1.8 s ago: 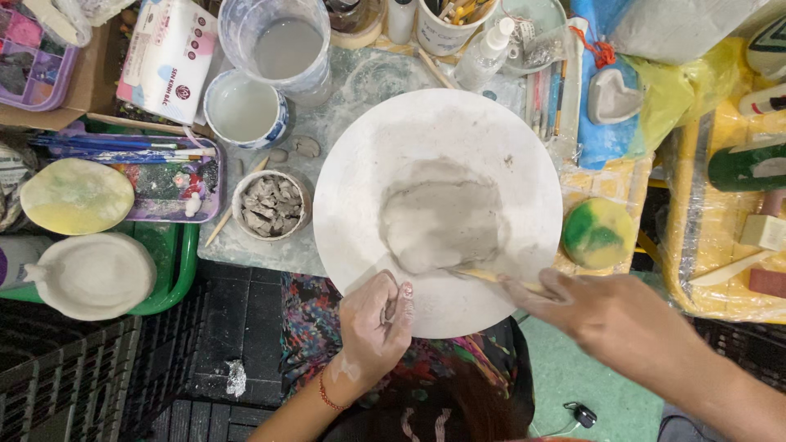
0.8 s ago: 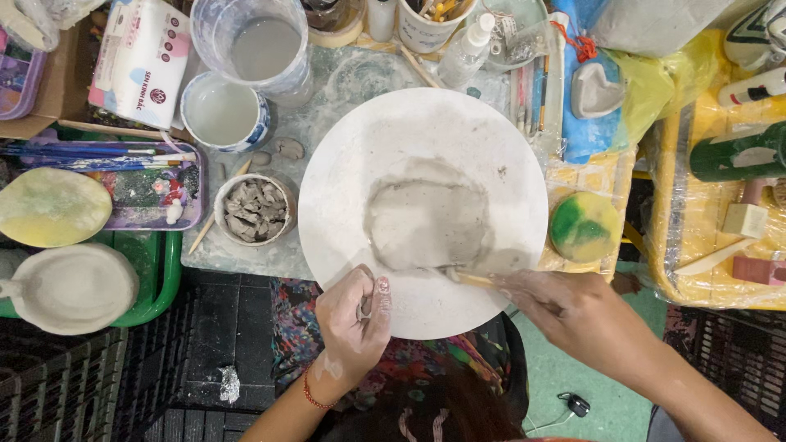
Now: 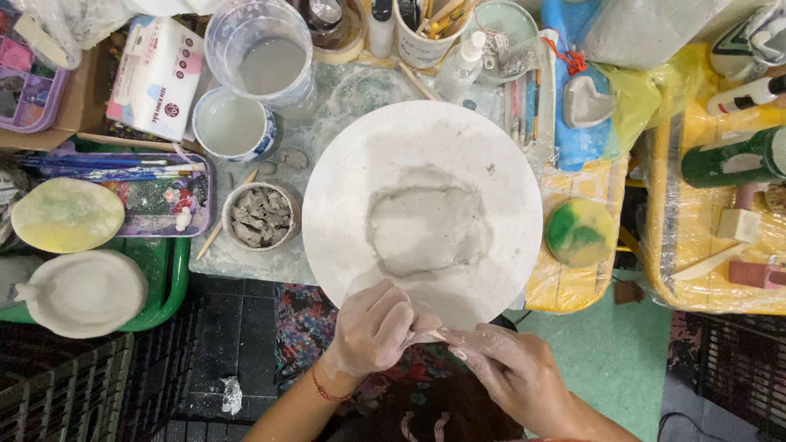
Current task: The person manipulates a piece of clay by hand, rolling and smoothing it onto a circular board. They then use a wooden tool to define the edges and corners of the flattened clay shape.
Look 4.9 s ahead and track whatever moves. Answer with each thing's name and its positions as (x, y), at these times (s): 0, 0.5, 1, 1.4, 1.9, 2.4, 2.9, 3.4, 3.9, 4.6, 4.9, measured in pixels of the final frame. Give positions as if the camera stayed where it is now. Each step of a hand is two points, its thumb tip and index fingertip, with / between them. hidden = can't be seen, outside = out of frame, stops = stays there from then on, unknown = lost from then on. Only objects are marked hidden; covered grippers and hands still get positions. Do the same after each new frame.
wooden modeling tool: (440, 335) (457, 292) (418, 284) (412, 283) (455, 298) (433, 282) (441, 279) (471, 284) (444, 286) (400, 301) (402, 320)
left hand: (435, 323)/(398, 327) (327, 261)/(339, 281) (340, 271)/(346, 253) (344, 272)/(350, 262) (326, 245)/(339, 244) (334, 246)/(344, 240) (334, 247)/(345, 245) (335, 254)/(347, 251) (336, 260)/(348, 258) (300, 290)/(322, 267) (390, 296)/(368, 307)
right hand: (463, 353)/(459, 335) (497, 320)/(476, 293) (465, 342)/(436, 286) (463, 339)/(421, 285) (533, 341)/(474, 289) (514, 331)/(451, 283) (525, 323)/(455, 274) (517, 319)/(500, 283) (482, 311)/(470, 284) (436, 316)/(426, 303) (426, 334)/(413, 314)

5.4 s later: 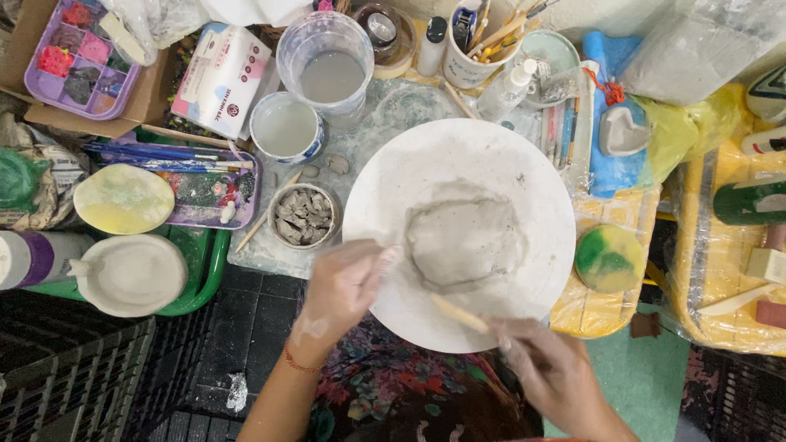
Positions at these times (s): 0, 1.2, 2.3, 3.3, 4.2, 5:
wooden modeling tool: (464, 317) (463, 289) (473, 297) (464, 310) (479, 300) (451, 288)
left hand: (393, 248)/(378, 277) (385, 260)/(385, 287) (388, 265)/(387, 294) (398, 287)/(399, 314) (404, 274)/(387, 297) (389, 236)/(381, 251)
right hand: (500, 343)/(490, 326) (523, 339)/(482, 293) (512, 333)/(493, 297) (504, 328)/(496, 312) (510, 333)/(512, 313) (481, 333)/(479, 308)

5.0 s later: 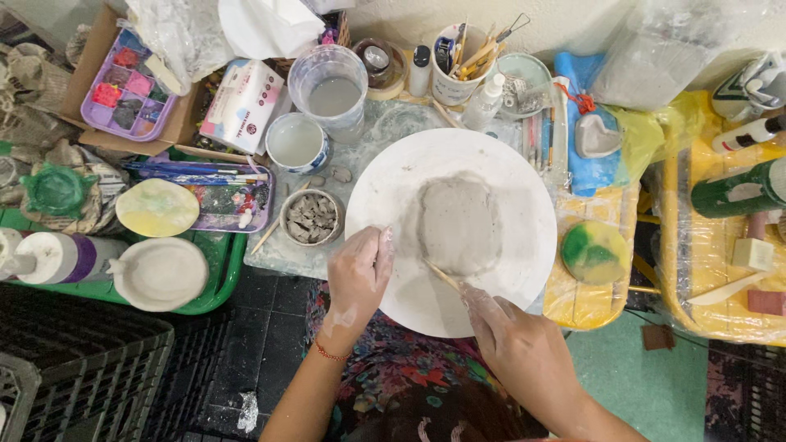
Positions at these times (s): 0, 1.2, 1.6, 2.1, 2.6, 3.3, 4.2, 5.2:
wooden modeling tool: (447, 279) (457, 272) (460, 269) (447, 266) (470, 278) (422, 304) (453, 261) (444, 259)
left hand: (389, 233)/(382, 247) (395, 263)/(396, 280) (399, 255)/(394, 270) (397, 254)/(393, 269) (394, 254)/(396, 270) (415, 285)/(397, 259) (418, 291)/(395, 324) (395, 259)/(384, 288)
right hand: (476, 319)/(473, 295) (485, 311)/(478, 284) (488, 308)/(478, 276) (479, 303)/(468, 274) (503, 307)/(501, 288) (457, 323)/(448, 306) (482, 293)/(480, 274) (477, 282)/(469, 259)

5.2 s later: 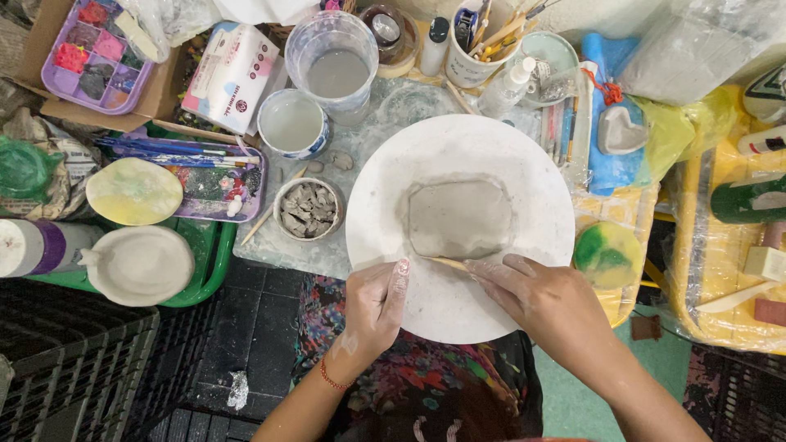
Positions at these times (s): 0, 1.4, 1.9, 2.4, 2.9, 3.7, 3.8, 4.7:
wooden modeling tool: (454, 264) (489, 282) (554, 256) (575, 249) (577, 238) (580, 238) (569, 236) (561, 256)
round white turntable board: (459, 228) (456, 233) (463, 243) (450, 251) stops
small gray clay lump: (341, 161) (341, 161) hidden hidden hidden hidden hidden (419, 151)
left hand: (403, 264)/(389, 294) (370, 241)/(381, 255) (339, 233)/(358, 206) (309, 236)/(321, 229) (316, 201)/(319, 173) (335, 166)/(336, 150) (346, 155)/(343, 113) (420, 163)/(412, 144)
right hand: (490, 291)/(482, 266) (522, 304)/(514, 288) (579, 293)/(573, 274) (584, 277)/(587, 261) (583, 267)/(588, 251) (588, 267)/(595, 253) (578, 267)/(583, 251) (566, 270)/(570, 254)

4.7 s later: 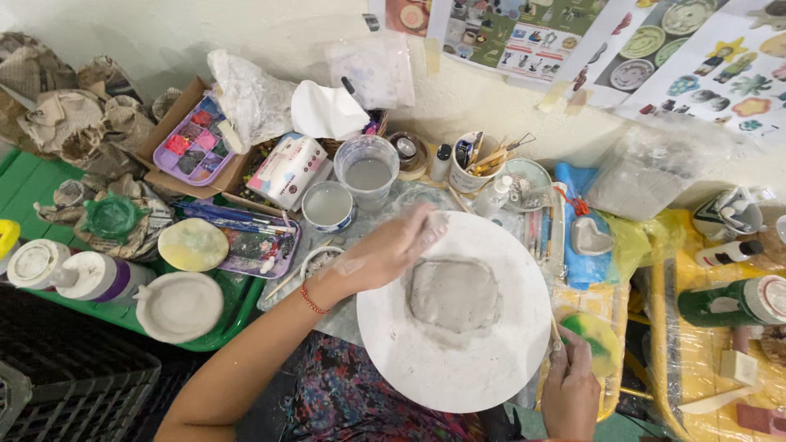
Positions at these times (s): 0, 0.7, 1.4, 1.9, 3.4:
wooden modeling tool: (555, 331) (548, 317) (541, 324) (536, 329) hidden
small gray clay lump: (432, 228) (436, 227) (454, 233) hidden hidden
left hand: (433, 235)/(427, 222) (439, 232)/(442, 222) (457, 243)/(473, 208) (455, 248)/(472, 234) (401, 284)/(399, 251)
right hand: (560, 344)/(564, 331) (556, 321)/(560, 306) (557, 283)/(567, 268) (544, 296)/(560, 273) (463, 260)/(450, 230)

